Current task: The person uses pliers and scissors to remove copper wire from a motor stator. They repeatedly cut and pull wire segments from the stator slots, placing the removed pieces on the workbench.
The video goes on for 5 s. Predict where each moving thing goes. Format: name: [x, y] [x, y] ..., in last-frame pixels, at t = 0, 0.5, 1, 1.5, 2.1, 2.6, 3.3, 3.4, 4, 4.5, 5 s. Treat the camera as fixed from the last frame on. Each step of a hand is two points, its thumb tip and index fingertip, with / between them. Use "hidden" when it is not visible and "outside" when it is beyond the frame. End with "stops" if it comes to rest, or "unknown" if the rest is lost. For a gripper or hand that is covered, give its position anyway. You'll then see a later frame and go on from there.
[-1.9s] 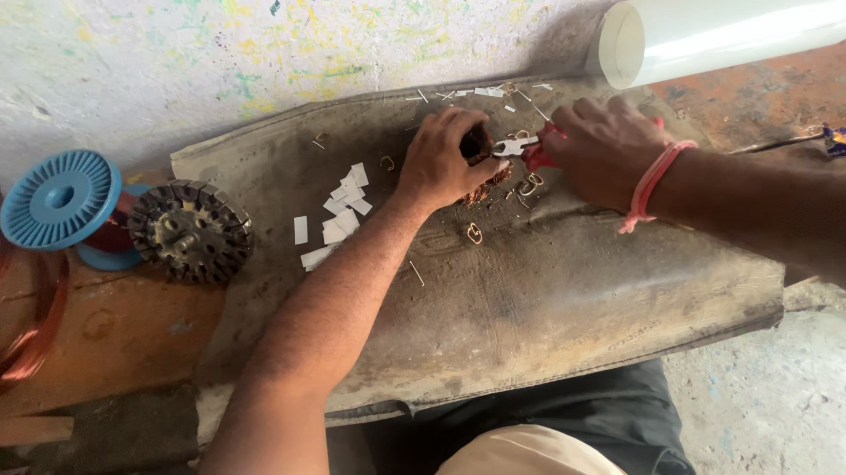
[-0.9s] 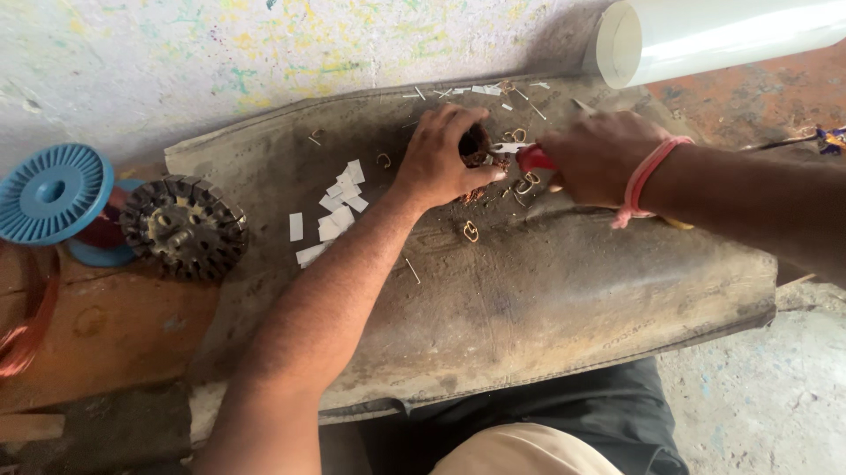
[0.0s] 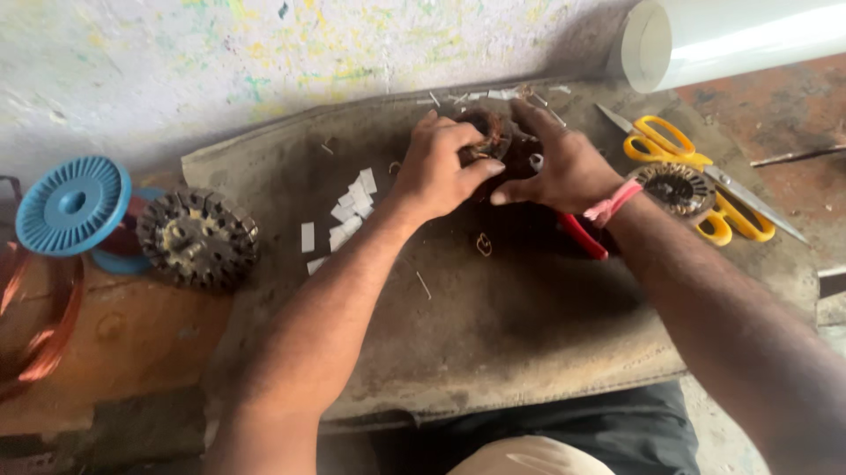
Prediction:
copper-wound motor stator: [485, 140] [492, 148] [492, 154] [488, 155] [493, 163] [493, 162] [488, 159] [481, 160] [488, 156] [488, 164] [484, 170]
left hand: [496, 170]/[479, 149] [503, 172]/[484, 162] [494, 149]/[481, 155] [481, 152]/[479, 154] [486, 161]/[487, 159] [489, 161]/[493, 153] [447, 145]/[445, 149] [430, 128]/[426, 140] [504, 193]/[491, 157] [494, 157]/[479, 170] [473, 152]/[478, 150]
right hand: [496, 201]/[517, 102] [487, 194]/[497, 115] [482, 199]/[492, 119] [485, 203]/[494, 119] [506, 164]/[501, 124] [526, 166]/[504, 126] [508, 184]/[504, 123] [505, 187]/[504, 122] [503, 188]/[501, 123] [499, 182]/[490, 135] [500, 178]/[497, 141]

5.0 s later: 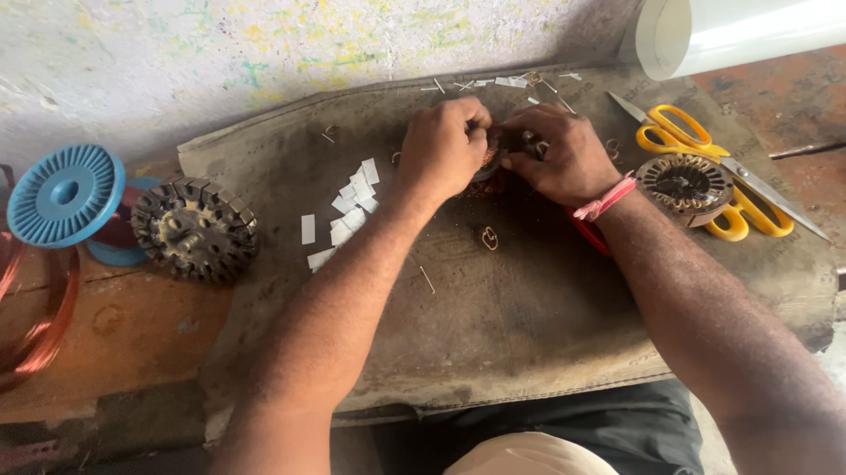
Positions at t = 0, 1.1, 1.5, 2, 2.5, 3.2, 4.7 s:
copper-wound motor stator: [489, 156] [478, 141] [482, 148] [481, 144] [486, 150] [483, 154] [482, 128]
left hand: [478, 136]/[483, 133] [488, 183]/[479, 155] [492, 179]/[479, 149] [489, 180]/[479, 148] [502, 185]/[489, 142] [496, 185]/[484, 153] [486, 169]/[479, 61]
right hand: [506, 164]/[504, 125] [504, 167]/[504, 149] [515, 158]/[518, 137] [499, 162]/[507, 123] [521, 144]/[503, 117] [504, 184]/[499, 116] [522, 184]/[545, 125]

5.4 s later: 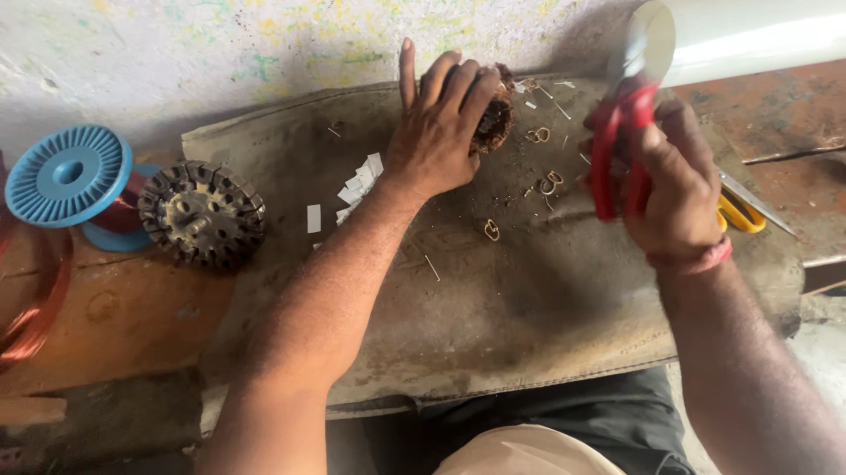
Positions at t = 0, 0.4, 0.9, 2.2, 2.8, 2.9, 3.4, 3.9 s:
copper-wound motor stator: [486, 116] [487, 116] [489, 115] [497, 135] stops
red-handled cutting pliers: [627, 125] [734, 118] [704, 150] [576, 168] [565, 164] [564, 162] [561, 162] [543, 162]
left hand: [474, 143]/[492, 72] [485, 147]/[485, 68] [500, 149]/[488, 73] [489, 178]/[496, 94] [489, 174]/[500, 99] stops
right hand: [623, 146]/[616, 135] [645, 163]/[726, 99] [611, 146]/[679, 124] [608, 200]/[604, 181] [584, 186]/[596, 162] [585, 184]/[595, 161] [587, 184]/[611, 168] [594, 217]/[599, 154]

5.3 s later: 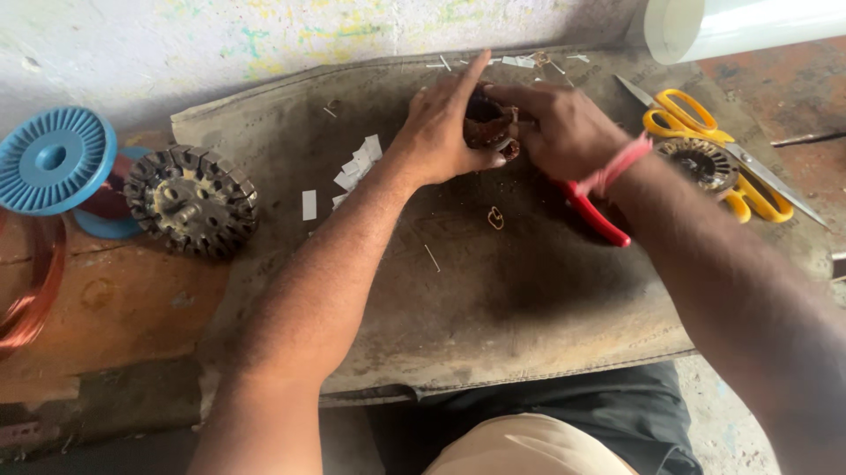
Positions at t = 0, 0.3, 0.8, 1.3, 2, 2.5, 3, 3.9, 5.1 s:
copper-wound motor stator: [488, 127] [485, 125] [486, 122] [485, 121] [505, 122] [505, 130] [485, 132] stops
left hand: [502, 169]/[481, 52] [489, 165]/[482, 69] [483, 165]/[484, 76] [485, 167]/[485, 74] [515, 120]/[493, 111] [502, 110]/[494, 121] [488, 118]/[474, 121] [492, 113]/[477, 106] [476, 116]/[483, 109]
right hand: [516, 126]/[487, 86] [516, 126]/[513, 111] [529, 108]/[537, 110] [524, 142]/[521, 138] [528, 153]/[531, 143] [524, 152]/[535, 146] [512, 149]/[515, 119] [545, 98]/[536, 103] [499, 170]/[505, 104]

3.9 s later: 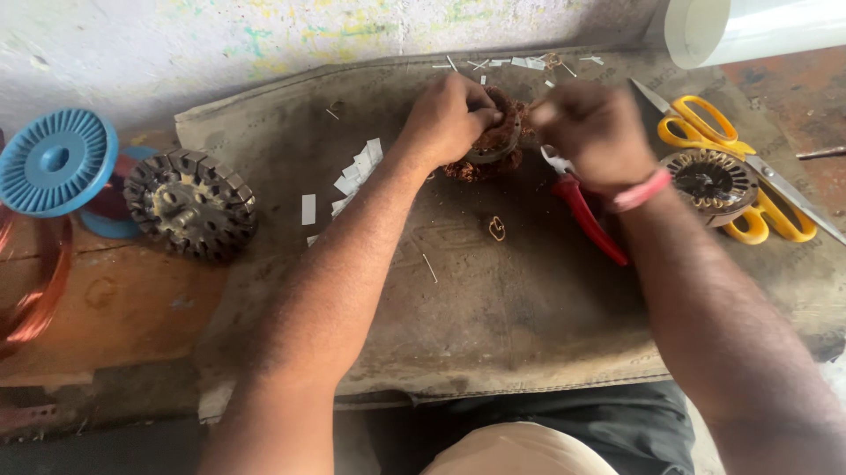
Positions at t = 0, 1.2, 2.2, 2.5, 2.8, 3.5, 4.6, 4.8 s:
copper-wound motor stator: [490, 136] [487, 143] [506, 95] [516, 96] [501, 115] [494, 106] stops
left hand: [497, 116]/[482, 108] [480, 120]/[488, 113] [486, 127]/[537, 78] [514, 160]/[513, 51] [504, 128]/[470, 44] [503, 128]/[479, 64] [493, 120]/[490, 111] [497, 124]/[482, 123]
right hand: [552, 104]/[542, 108] [502, 177]/[510, 109] [526, 123]/[546, 56] [528, 121]/[547, 61] [513, 153]/[533, 67] [540, 114]/[542, 108] [501, 168]/[512, 126] [508, 169]/[516, 131]

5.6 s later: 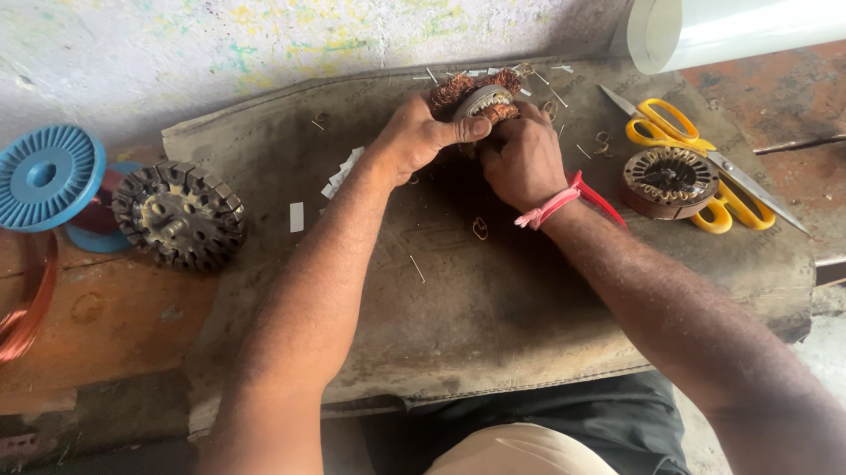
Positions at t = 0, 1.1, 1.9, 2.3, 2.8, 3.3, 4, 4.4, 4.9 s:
copper-wound motor stator: [481, 106] [472, 113] [479, 112] [469, 113] [464, 108] [480, 108] [470, 103] stops
left hand: [485, 131]/[484, 106] [470, 108]/[473, 93] [479, 121]/[484, 98] [466, 111]/[467, 89] [451, 102]/[451, 88] [479, 109]/[471, 85] [458, 101]/[458, 83] [462, 108]/[469, 93] [461, 114]/[464, 104]
right hand: [489, 147]/[489, 136] [510, 126]/[508, 80] [507, 131]/[509, 88] [504, 126]/[506, 84] [485, 146]/[486, 128] [487, 154]/[498, 150] [476, 139]/[481, 137] [481, 141]/[481, 136] [483, 132]/[488, 132]

